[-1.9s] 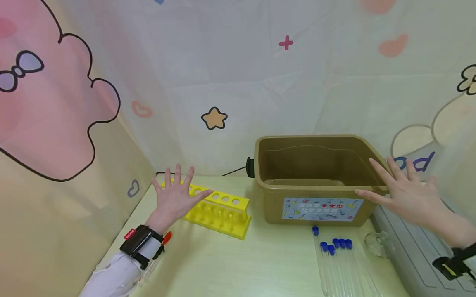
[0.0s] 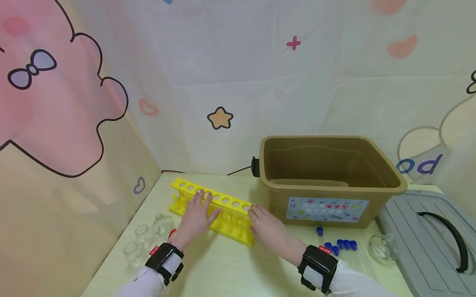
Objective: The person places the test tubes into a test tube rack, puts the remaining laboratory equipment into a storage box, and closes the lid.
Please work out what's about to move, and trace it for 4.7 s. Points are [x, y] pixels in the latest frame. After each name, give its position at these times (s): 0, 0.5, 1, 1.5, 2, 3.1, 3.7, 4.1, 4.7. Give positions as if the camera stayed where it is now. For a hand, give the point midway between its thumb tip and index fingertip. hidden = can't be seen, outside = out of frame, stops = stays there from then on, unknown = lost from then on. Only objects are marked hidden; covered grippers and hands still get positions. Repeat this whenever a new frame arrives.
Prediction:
yellow test tube rack: [214, 211] [224, 224] [239, 233] [246, 240] [255, 240] [258, 240] stops
left hand: [220, 199] [230, 208] [208, 196] [201, 208] [209, 212] [212, 212] stops
right hand: [251, 215] [259, 218] [274, 223] [286, 226] [296, 225] [299, 224] [325, 222] [325, 231] [323, 234]

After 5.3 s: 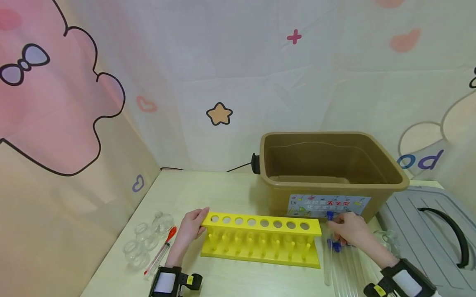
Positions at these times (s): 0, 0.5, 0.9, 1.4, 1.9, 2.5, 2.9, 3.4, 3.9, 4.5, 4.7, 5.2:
clear test tube with blue cap: [329, 250] [341, 244] [340, 238] [317, 212] [283, 201] [254, 201] [229, 202] [217, 207] [217, 216] [217, 220] stops
right hand: [327, 223] [339, 215] [337, 209] [318, 191] [287, 185] [258, 186] [233, 187] [221, 191] [220, 199] [220, 201] stops

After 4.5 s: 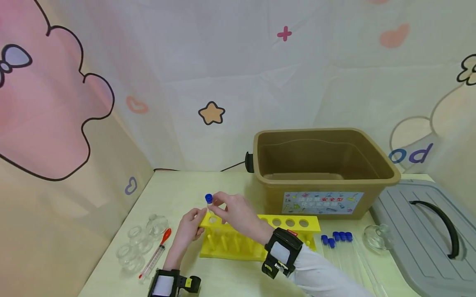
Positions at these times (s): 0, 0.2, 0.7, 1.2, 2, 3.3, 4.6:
right hand: [215, 202] [215, 202] [216, 204] [218, 207] [244, 207] [317, 202] [323, 244]

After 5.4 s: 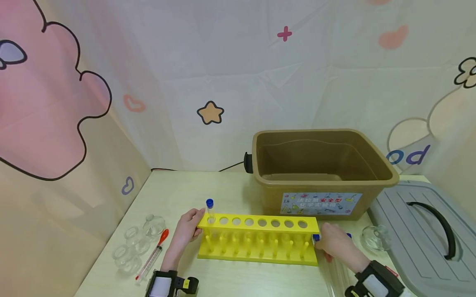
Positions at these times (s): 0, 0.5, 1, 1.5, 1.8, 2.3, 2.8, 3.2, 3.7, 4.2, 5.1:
clear test tube with blue cap: [326, 270] [330, 259] [337, 242] [319, 217] [298, 212] [261, 202] [240, 204] [227, 209] [223, 216] [223, 223] [224, 227]
right hand: [318, 241] [324, 230] [333, 212] [316, 198] [298, 191] [266, 187] [243, 189] [232, 193] [226, 199] [226, 204] [227, 207]

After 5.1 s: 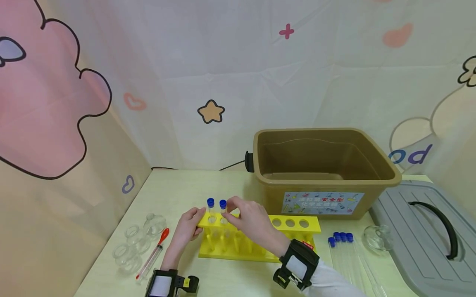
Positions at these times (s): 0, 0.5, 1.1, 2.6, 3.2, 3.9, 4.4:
clear test tube with blue cap: [338, 275] [338, 275] [338, 275] [338, 275] [338, 273] [331, 271] [328, 269]
right hand: [228, 207] [231, 210] [255, 206] [327, 228] [332, 241] [325, 240] [323, 239]

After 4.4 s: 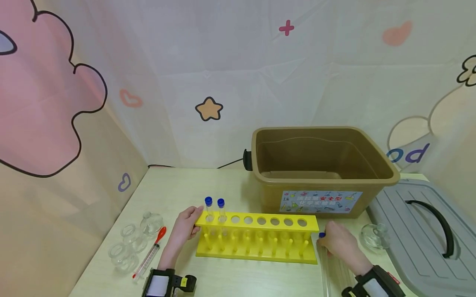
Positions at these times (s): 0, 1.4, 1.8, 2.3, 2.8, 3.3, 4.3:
clear test tube with blue cap: [326, 268] [328, 237] [303, 219] [260, 200] [237, 201] [235, 207] [235, 223]
right hand: [321, 238] [322, 195] [299, 186] [265, 178] [242, 182] [237, 187] [238, 201]

